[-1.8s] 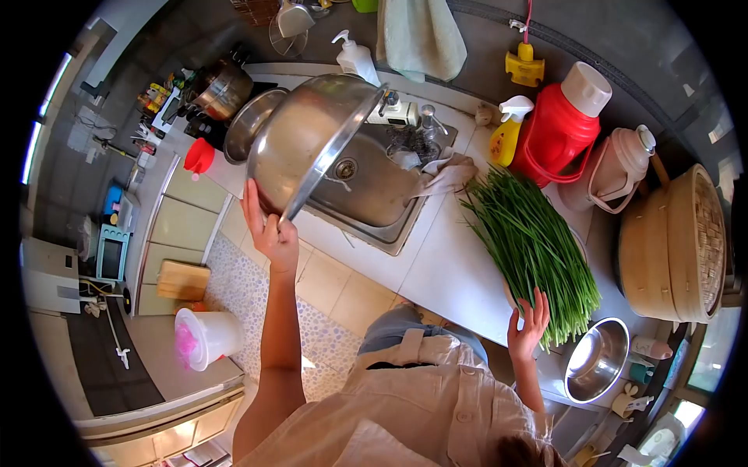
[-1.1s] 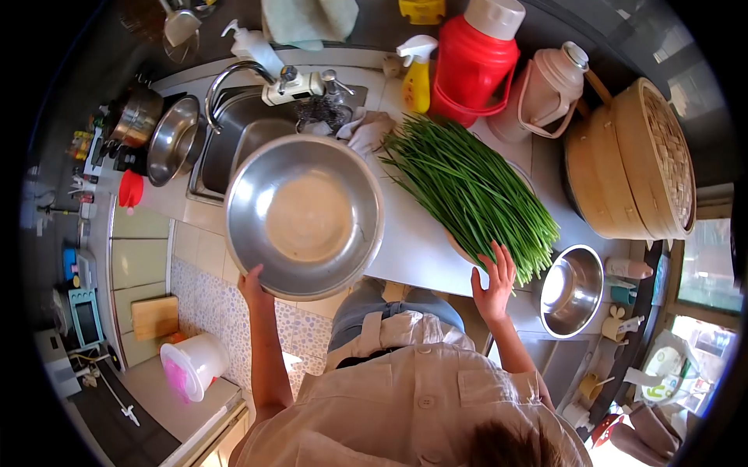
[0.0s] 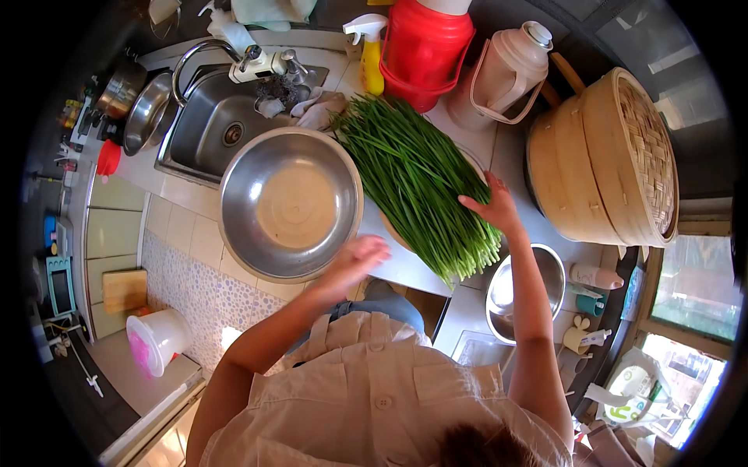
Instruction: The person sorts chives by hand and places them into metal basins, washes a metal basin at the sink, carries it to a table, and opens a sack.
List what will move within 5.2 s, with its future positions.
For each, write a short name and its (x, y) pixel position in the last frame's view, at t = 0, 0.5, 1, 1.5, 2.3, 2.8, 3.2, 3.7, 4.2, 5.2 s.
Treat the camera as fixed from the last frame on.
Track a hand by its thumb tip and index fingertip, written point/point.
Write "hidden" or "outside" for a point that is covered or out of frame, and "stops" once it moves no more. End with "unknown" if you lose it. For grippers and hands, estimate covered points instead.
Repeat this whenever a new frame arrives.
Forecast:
large bunch of chives: hidden hidden hidden hidden (429, 167) (438, 174) (437, 172) (437, 170) (439, 180) (456, 161)
left hand: (383, 253)/(383, 245) (443, 231)/(435, 224) (448, 217)/(425, 218) (453, 220)/(446, 218) (454, 201)/(454, 205) (447, 175)/(464, 181) (451, 180)/(466, 187) (441, 212)/(460, 230) (472, 199)/(488, 223) (462, 259)/(478, 244)
right hand: (462, 200)/(490, 170) (457, 226)/(477, 189) (455, 204)/(478, 184) (456, 205)/(475, 182) (468, 201)/(478, 185) (470, 225)/(463, 190) (472, 222)/(461, 183) (474, 219)/(464, 203) (473, 232)/(465, 199) (512, 238)/(487, 198)

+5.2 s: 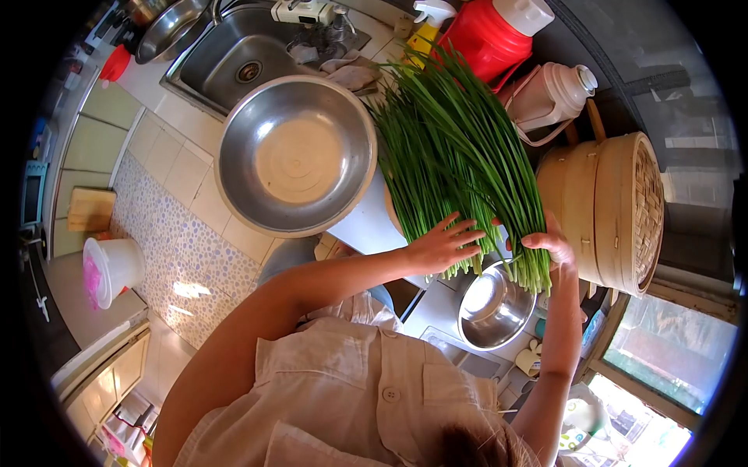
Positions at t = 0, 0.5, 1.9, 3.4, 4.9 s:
large bunch of chives: (494, 160) (485, 171) (297, 88) (278, 150) (288, 152)
left hand: (459, 254)/(479, 244) (447, 208)/(468, 228) (274, 163)/(309, 159) (277, 196)/(282, 186) (282, 183)/(296, 183)
right hand: (529, 244)/(509, 203) (515, 249)/(498, 213) (305, 207)/(323, 143) (289, 182)/(299, 176) (303, 177)/(306, 182)

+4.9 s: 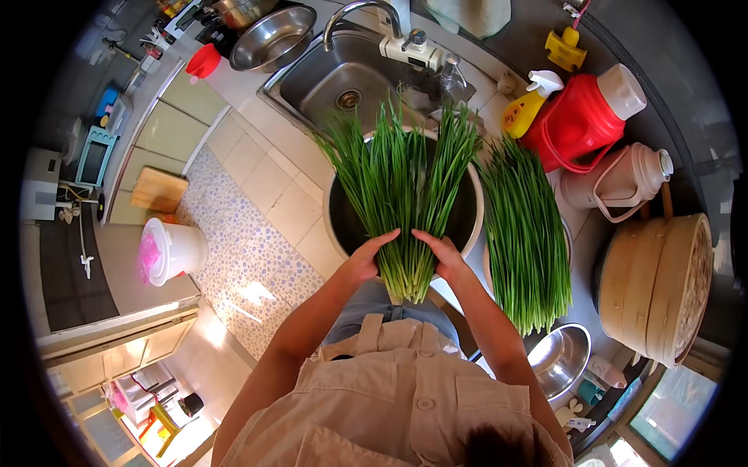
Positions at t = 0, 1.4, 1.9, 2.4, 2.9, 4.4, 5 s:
large bunch of chives: (403, 202) (405, 203) (405, 169) (389, 201) (378, 204) (395, 198) (436, 214)
left hand: (396, 231)/(406, 232) (411, 239)/(414, 232) (411, 220)/(406, 202) (346, 243)/(350, 228) (339, 239)/(343, 232) (359, 273)/(370, 238) (398, 259)/(399, 242)
right hand: (417, 230)/(414, 231) (416, 239)/(414, 232) (418, 218)/(414, 208) (339, 252)/(336, 247) (337, 250)/(328, 248) (360, 256)/(355, 249) (409, 250)/(413, 244)

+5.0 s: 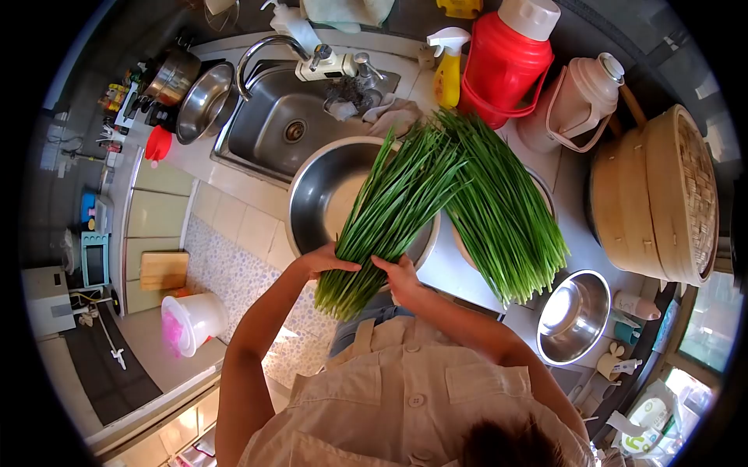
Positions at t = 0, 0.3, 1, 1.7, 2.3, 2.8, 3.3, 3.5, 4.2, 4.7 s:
large bunch of chives: (388, 214) (386, 213) (371, 200) (371, 196) (368, 194) (339, 147) (339, 137) (332, 135) (371, 179) (376, 175)
left hand: (361, 270)/(363, 252) (355, 258)/(355, 240) (356, 253)/(354, 234) (343, 214)/(358, 227) (370, 217)/(371, 208) (350, 189)/(341, 168) (352, 188)/(337, 166) (352, 190)/(345, 171) (373, 200)/(374, 193) (364, 195)/(375, 197)
right hand: (374, 257)/(379, 249) (386, 260)/(400, 243) (408, 229)/(410, 226) (402, 227)/(418, 203) (369, 206)/(380, 195) (335, 189)/(333, 162) (331, 185)/(332, 167) (329, 182)/(334, 166) (379, 184)/(389, 175) (401, 182)/(416, 163)

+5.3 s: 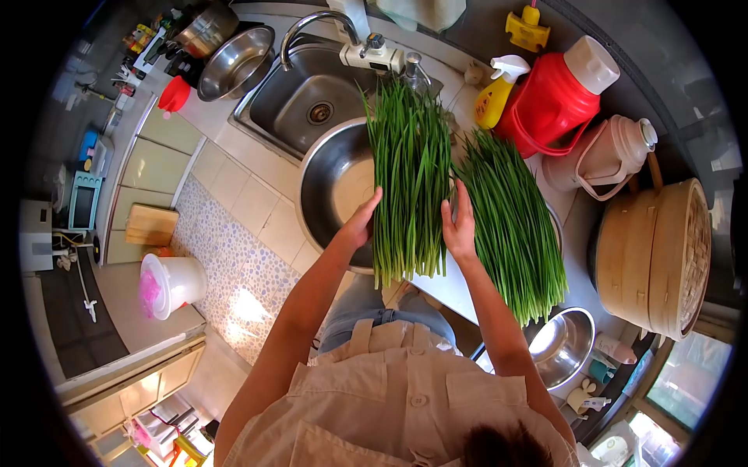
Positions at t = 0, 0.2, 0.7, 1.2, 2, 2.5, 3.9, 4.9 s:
small bunch of chives: hidden hidden hidden hidden (549, 233) (508, 245) (363, 192) (334, 179)
left hand: (379, 188)/(395, 195) (365, 185)/(376, 192) (442, 224)/(443, 221) (499, 275)/(498, 278) (560, 244)/(560, 261) (530, 251)/(532, 253) (364, 199)/(371, 203) (353, 176)/(343, 171)
right hand: (447, 201)/(457, 184) (458, 224)/(458, 212) (511, 284)/(516, 277) (537, 284)/(554, 273) (559, 284)/(567, 269) (531, 269)/(550, 248) (532, 262)/(547, 240) (454, 226)/(455, 215)

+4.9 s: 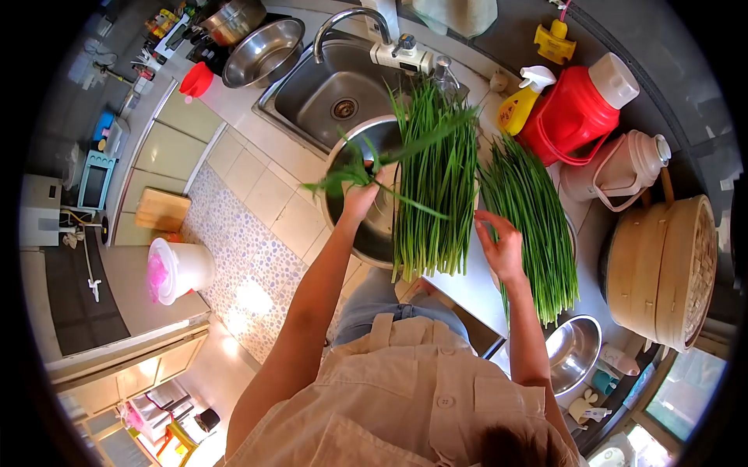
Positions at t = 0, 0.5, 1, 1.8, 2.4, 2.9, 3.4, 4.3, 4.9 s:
small bunch of chives: (362, 173) (339, 141) (379, 191) (384, 186) (406, 186) stops
left hand: (382, 170)/(373, 165) (370, 169)/(365, 168) (394, 214)/(395, 206) (375, 190)/(389, 197) (416, 189)/(414, 182) (502, 239)/(502, 240) (555, 259)/(554, 270) (540, 261)/(540, 268) (559, 275)/(569, 270)
right hand: (481, 225)/(482, 214) (440, 237)/(438, 228) (427, 248)/(424, 239) (433, 245)/(431, 236) (549, 284)/(572, 275) (558, 279)/(569, 269) (573, 268)/(573, 264) (575, 276)/(578, 272) (574, 286)/(575, 276)

